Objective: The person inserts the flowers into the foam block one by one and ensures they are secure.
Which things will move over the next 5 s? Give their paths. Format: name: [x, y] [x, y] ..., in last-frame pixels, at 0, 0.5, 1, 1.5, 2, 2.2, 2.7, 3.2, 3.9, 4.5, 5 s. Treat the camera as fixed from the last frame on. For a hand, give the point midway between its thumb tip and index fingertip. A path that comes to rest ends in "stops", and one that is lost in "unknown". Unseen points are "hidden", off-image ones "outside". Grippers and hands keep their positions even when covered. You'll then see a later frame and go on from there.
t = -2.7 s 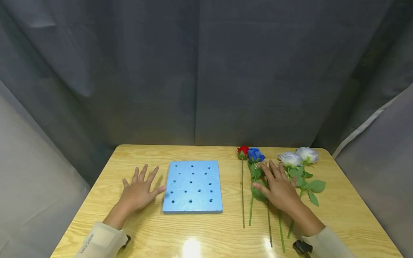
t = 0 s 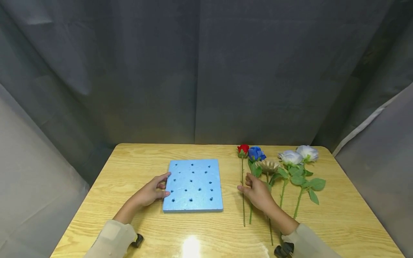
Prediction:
red rose: [243, 178] [243, 178] [242, 178] [242, 177] [243, 176] [243, 175] [241, 169] [237, 154] [224, 135] [202, 125] [189, 123]
right hand: [248, 177] [248, 179] [246, 180] [246, 181] [247, 180] [247, 179] [245, 174] [241, 164] [227, 152] [205, 145] [193, 143]

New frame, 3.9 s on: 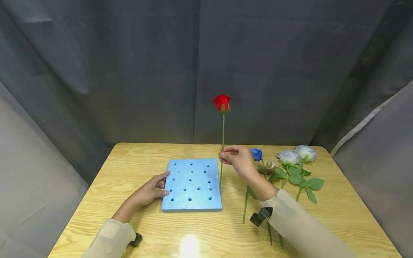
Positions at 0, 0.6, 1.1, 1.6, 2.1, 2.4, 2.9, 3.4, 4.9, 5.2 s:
red rose: [223, 135] [201, 125] [188, 123] [182, 126] [177, 127] [176, 130] [173, 132] [173, 134] stops
right hand: [226, 152] [205, 144] [192, 142] [186, 144] [183, 145] [182, 148] [181, 153] [181, 154] [190, 154] [195, 157]

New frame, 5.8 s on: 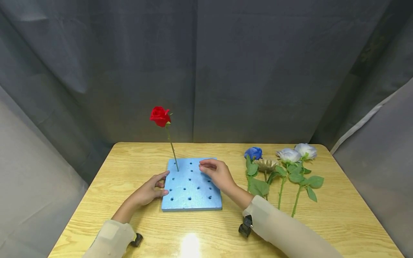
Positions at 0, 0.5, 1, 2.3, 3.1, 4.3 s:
right hand: [206, 165] [215, 169] [224, 171] [248, 178] [255, 182] [254, 186]

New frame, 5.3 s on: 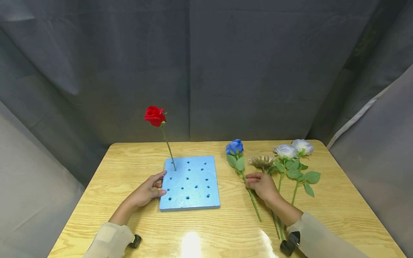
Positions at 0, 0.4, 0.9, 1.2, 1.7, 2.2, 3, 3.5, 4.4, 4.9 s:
blue rose: [242, 172] [244, 168] [244, 162] [245, 157] [239, 150] [230, 142] [211, 133] [199, 132] [191, 130] [189, 132]
right hand: [251, 178] [250, 176] [248, 170] [248, 167] [242, 159] [233, 152] [215, 145] [204, 144] [196, 143] [195, 145]

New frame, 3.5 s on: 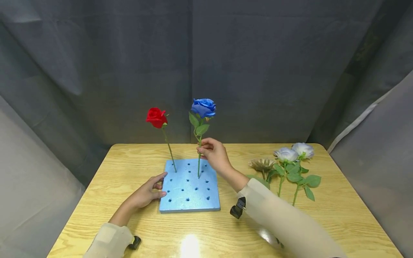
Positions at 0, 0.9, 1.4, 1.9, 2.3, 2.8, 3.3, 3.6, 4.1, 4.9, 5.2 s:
blue rose: [200, 133] [192, 132] [190, 134] [188, 136] stops
right hand: [205, 146] [197, 145] [195, 147] unknown

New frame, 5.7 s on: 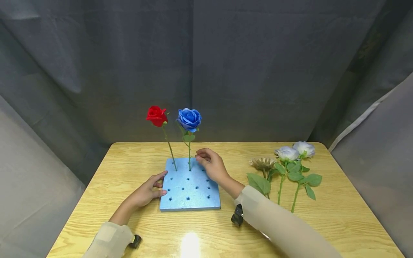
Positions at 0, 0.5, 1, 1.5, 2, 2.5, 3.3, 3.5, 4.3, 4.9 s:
right hand: [203, 154] [210, 159] [221, 163] [231, 167] [243, 170] [257, 175] [271, 183] [272, 186] [273, 192] [272, 192]

